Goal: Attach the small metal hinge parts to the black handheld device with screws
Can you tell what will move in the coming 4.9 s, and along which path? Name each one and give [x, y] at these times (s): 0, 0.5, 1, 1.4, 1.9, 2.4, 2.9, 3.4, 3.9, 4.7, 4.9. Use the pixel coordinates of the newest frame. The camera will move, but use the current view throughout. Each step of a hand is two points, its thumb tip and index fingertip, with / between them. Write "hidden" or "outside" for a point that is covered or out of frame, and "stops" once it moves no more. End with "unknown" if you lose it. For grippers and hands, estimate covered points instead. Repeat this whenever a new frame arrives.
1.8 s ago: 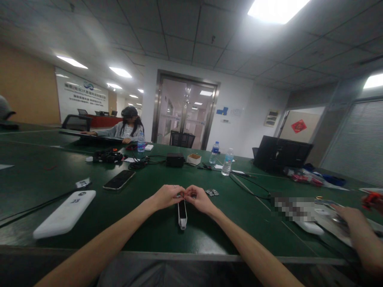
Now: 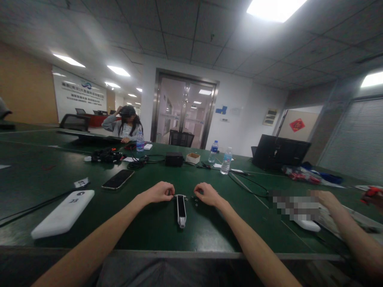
left hand: [172, 198]/[173, 196] [173, 198]/[174, 197] [176, 196]/[174, 196] [177, 196]/[176, 195] [178, 196]/[178, 194] [178, 197]/[179, 195] [178, 199]/[178, 196] [179, 195]/[180, 190] [184, 198]/[185, 194] [174, 194]/[176, 193] [174, 197]/[175, 197]
right hand: [197, 193]/[195, 194] [191, 197]/[189, 200] [190, 198]/[189, 200] [189, 198]/[188, 199] [191, 195]/[190, 196] [205, 195]/[201, 195] [208, 195]/[206, 195] [196, 193]/[195, 194] [185, 195]/[185, 196] [192, 196]/[192, 197] [192, 198]/[191, 200]

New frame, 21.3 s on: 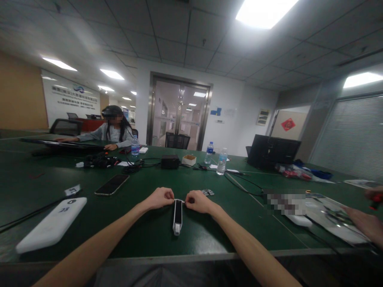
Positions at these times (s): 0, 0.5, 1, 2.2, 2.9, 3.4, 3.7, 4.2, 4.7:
left hand: [176, 201]/[173, 201] [175, 201]/[173, 200] [174, 202]/[174, 202] [173, 201]/[171, 199] [176, 205]/[175, 200] [178, 200]/[178, 198] [176, 199]/[177, 199] [167, 200]/[168, 200] [164, 197]/[166, 198]
right hand: [187, 204]/[187, 206] [188, 204]/[187, 206] [187, 204]/[186, 206] [187, 200]/[186, 201] [187, 195]/[185, 195] [181, 199]/[180, 197] [180, 200]/[180, 198] [186, 199]/[184, 199] [204, 188]/[203, 185]

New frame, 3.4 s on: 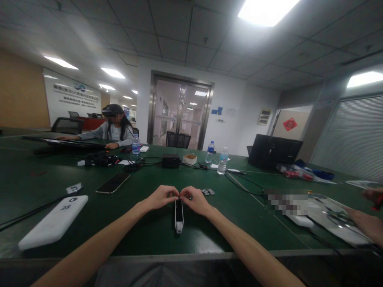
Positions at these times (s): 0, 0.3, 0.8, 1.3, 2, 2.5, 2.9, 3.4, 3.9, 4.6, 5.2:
small metal hinge part: [206, 192] [206, 192] [206, 192] [205, 192] [204, 192] [184, 190] [174, 196] [166, 202] [167, 202] stops
left hand: [179, 199]/[179, 197] [177, 197]/[178, 198] [168, 198]/[169, 199] [164, 196]/[167, 196] [167, 198]/[171, 197] [179, 193]/[179, 190] [175, 192]/[175, 193] [170, 196]/[169, 197] [171, 196]/[170, 197] [167, 202]/[169, 201] [167, 202]/[166, 202]
right hand: [182, 198]/[181, 196] [181, 199]/[181, 197] [186, 198]/[184, 198] [205, 187]/[204, 184] [209, 190]/[207, 190] [189, 189]/[188, 189] [187, 191]/[185, 191] [190, 200]/[188, 201] [188, 201]/[187, 202] [187, 201]/[185, 202] [183, 200]/[181, 200]

